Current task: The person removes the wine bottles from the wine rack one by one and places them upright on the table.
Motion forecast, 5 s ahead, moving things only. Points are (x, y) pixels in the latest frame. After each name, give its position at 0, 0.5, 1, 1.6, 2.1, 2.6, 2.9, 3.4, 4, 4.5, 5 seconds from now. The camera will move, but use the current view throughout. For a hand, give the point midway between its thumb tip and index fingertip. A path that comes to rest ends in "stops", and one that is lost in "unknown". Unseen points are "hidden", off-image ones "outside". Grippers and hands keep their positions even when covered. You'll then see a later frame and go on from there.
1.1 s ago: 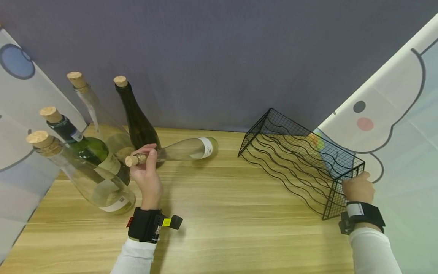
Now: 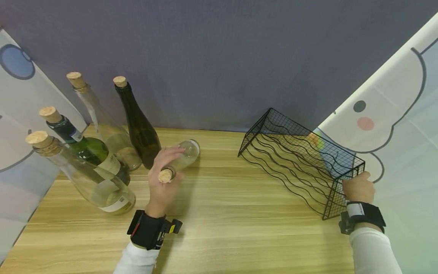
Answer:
clear wine bottle with white label: (182, 158) (188, 160) (184, 163) (178, 167) (177, 170) (179, 172) (181, 173) (182, 173) (182, 172) (179, 170) (170, 167)
left hand: (176, 166) (184, 168) unknown

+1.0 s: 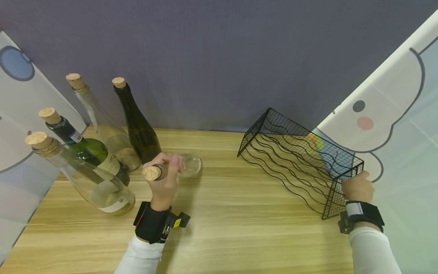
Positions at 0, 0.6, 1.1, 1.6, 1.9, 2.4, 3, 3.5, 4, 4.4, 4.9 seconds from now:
clear wine bottle with white label: (182, 163) (176, 168) (176, 170) (177, 173) (179, 174) (181, 173) (181, 173) (177, 170) (169, 167) (158, 163) (138, 160)

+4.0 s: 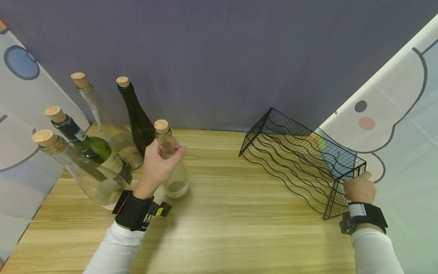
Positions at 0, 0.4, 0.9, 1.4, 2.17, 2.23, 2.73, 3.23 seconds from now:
clear wine bottle with white label: (171, 166) (161, 162) (142, 159) (136, 156) (126, 154) (126, 154) (124, 151) hidden
left hand: (177, 149) (165, 145) (144, 140) (134, 133) (118, 126) (117, 126) (112, 124) unknown

